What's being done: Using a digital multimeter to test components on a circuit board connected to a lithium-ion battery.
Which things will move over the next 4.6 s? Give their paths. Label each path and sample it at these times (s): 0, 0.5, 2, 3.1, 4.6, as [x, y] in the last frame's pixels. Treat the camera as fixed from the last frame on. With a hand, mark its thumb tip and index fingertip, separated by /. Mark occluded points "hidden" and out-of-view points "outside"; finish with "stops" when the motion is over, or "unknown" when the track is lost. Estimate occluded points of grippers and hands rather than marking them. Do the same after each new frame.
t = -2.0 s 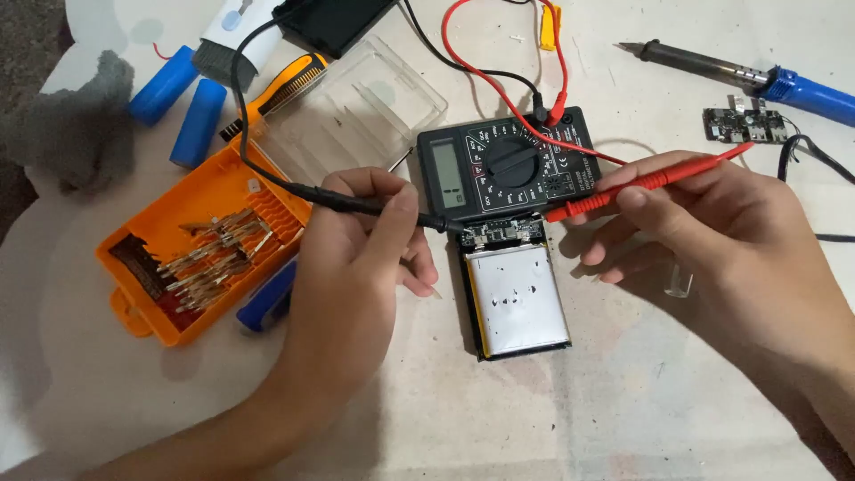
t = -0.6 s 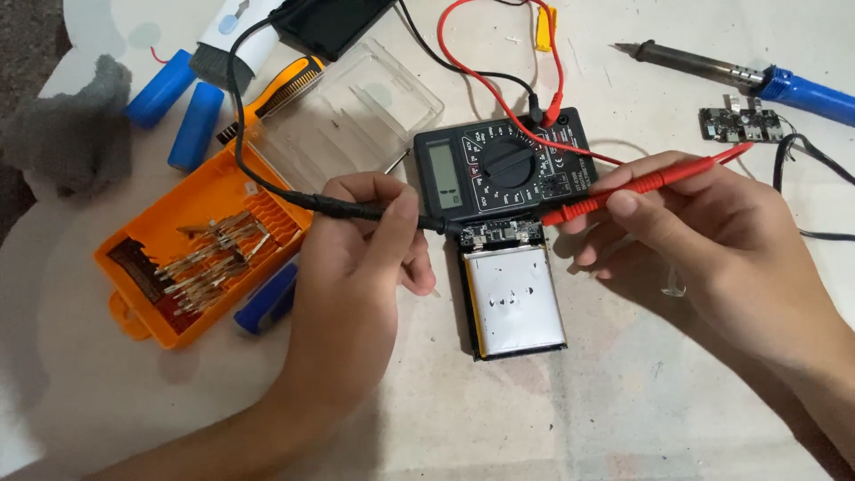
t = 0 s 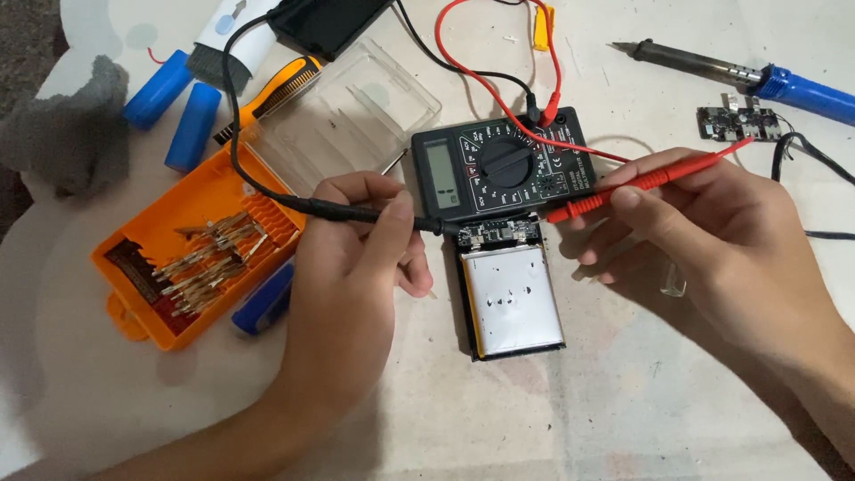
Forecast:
right hand: [619, 191]/[596, 202] [618, 193]/[582, 207] [617, 205]/[586, 200] [615, 199]/[581, 190] [615, 203]/[590, 196]

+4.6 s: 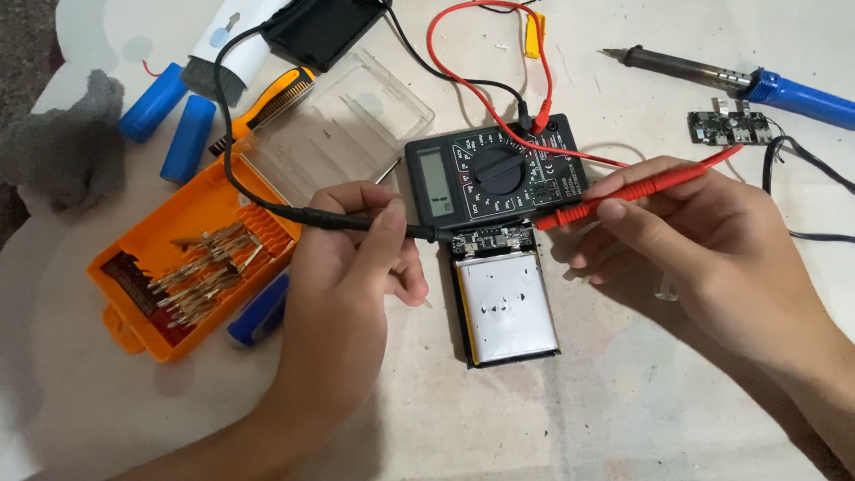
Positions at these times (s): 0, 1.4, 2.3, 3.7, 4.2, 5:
red multimeter probe: [616, 199] [602, 229] [529, 313] [549, 297] stops
right hand: [609, 208]/[584, 201] [608, 247]/[574, 210] [524, 352]/[504, 286] [539, 311]/[527, 272] [539, 315]/[528, 272] [548, 316]/[532, 272]

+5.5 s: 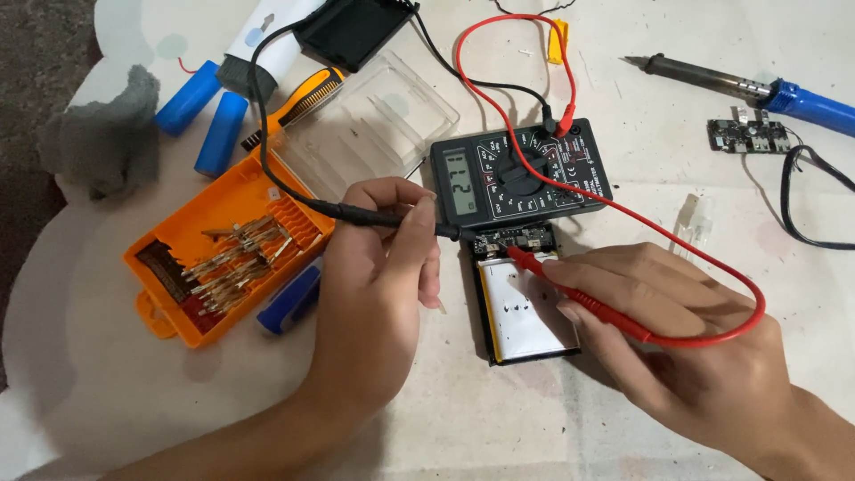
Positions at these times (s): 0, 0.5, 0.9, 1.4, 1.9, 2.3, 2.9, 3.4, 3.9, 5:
left hand: [425, 208]/[433, 212] [431, 208]/[434, 214] [430, 210]/[435, 213] [431, 210]/[439, 213] [432, 212]/[440, 215] [430, 217]/[435, 221] [424, 217]/[428, 217] [424, 216]/[430, 224] [424, 217]/[430, 226] [427, 216]/[435, 229]

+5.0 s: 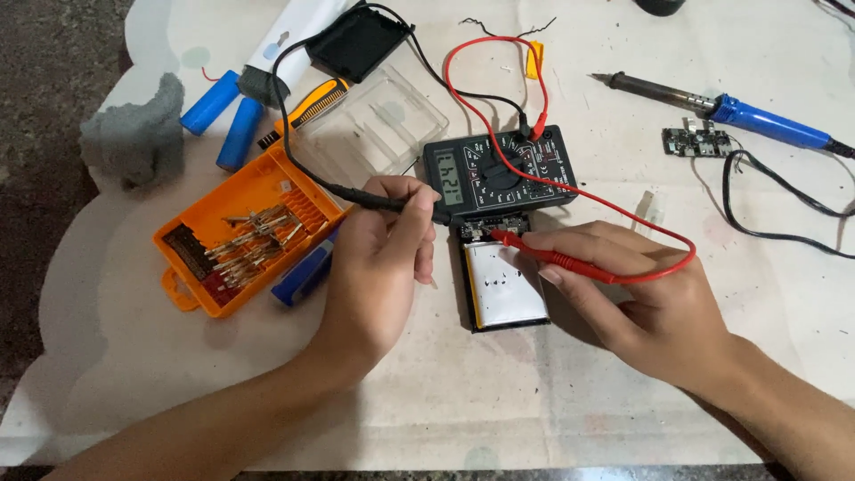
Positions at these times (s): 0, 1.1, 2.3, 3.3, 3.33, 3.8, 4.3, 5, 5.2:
black multimeter probe: [390, 204] [390, 204] [400, 211] [406, 210] stops
red multimeter probe: [550, 257] [550, 257] [572, 250] [552, 274] [552, 274] [552, 273] [559, 261] stops
left hand: [425, 197]/[431, 210] [426, 198]/[432, 210] [435, 207]/[440, 222] [441, 206]/[444, 224] [441, 206]/[444, 224] [443, 207]/[443, 223] [440, 206]/[443, 218] stops
right hand: [555, 275]/[532, 241] [553, 277]/[532, 240] [570, 260]/[551, 235] [557, 294]/[536, 256] [557, 294]/[535, 257] [557, 294]/[535, 258] [558, 278]/[544, 244] [562, 275]/[545, 242] [561, 269]/[549, 246]

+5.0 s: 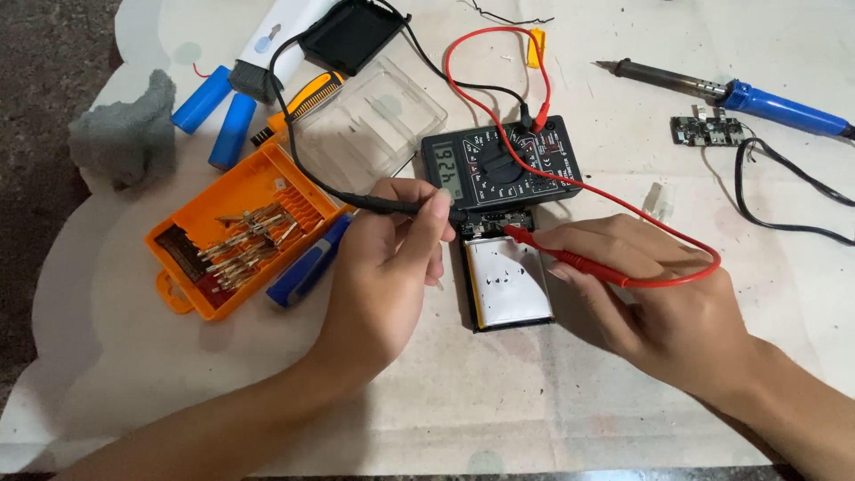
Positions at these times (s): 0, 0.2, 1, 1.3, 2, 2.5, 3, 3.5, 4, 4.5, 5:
black multimeter probe: [403, 207] [403, 208] [413, 210] [413, 210] [426, 214] [423, 214] [407, 206] stops
red multimeter probe: [564, 255] [565, 253] [585, 251] [584, 251] [588, 244] [587, 246] [588, 242] [596, 234] [618, 191] [608, 194] [610, 194]
left hand: [437, 201]/[443, 215] [437, 202]/[444, 213] [450, 207]/[450, 219] [450, 207]/[452, 222] [460, 214]/[469, 225] [461, 215]/[470, 219] [440, 201]/[455, 208] [446, 206]/[459, 217] stops
right hand: [565, 273]/[547, 239] [564, 266]/[551, 243] [585, 260]/[566, 234] [583, 260]/[565, 235] [589, 253]/[568, 230] [588, 256]/[566, 228] [587, 250]/[569, 231] [593, 237]/[572, 225] [618, 187]/[587, 195] [607, 193]/[580, 194] [607, 191]/[580, 196]

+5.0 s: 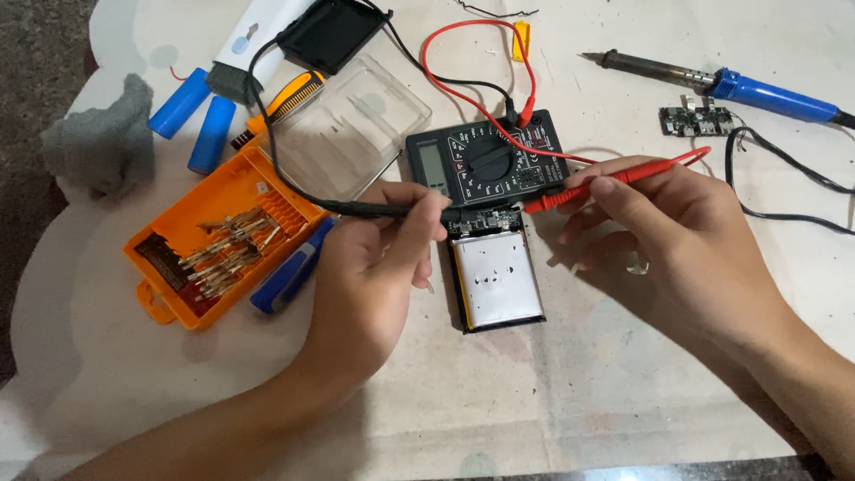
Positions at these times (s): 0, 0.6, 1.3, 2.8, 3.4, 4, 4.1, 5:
black multimeter probe: [390, 210] [364, 204] [369, 202] [372, 203] [377, 204] stops
left hand: [430, 206]/[445, 217] [381, 189]/[383, 206] [390, 190]/[390, 204] [401, 192]/[406, 208] [410, 193]/[412, 205] stops
right hand: [593, 184]/[566, 189] [596, 181]/[558, 192] [594, 185]/[567, 194] [595, 196]/[545, 208] stops

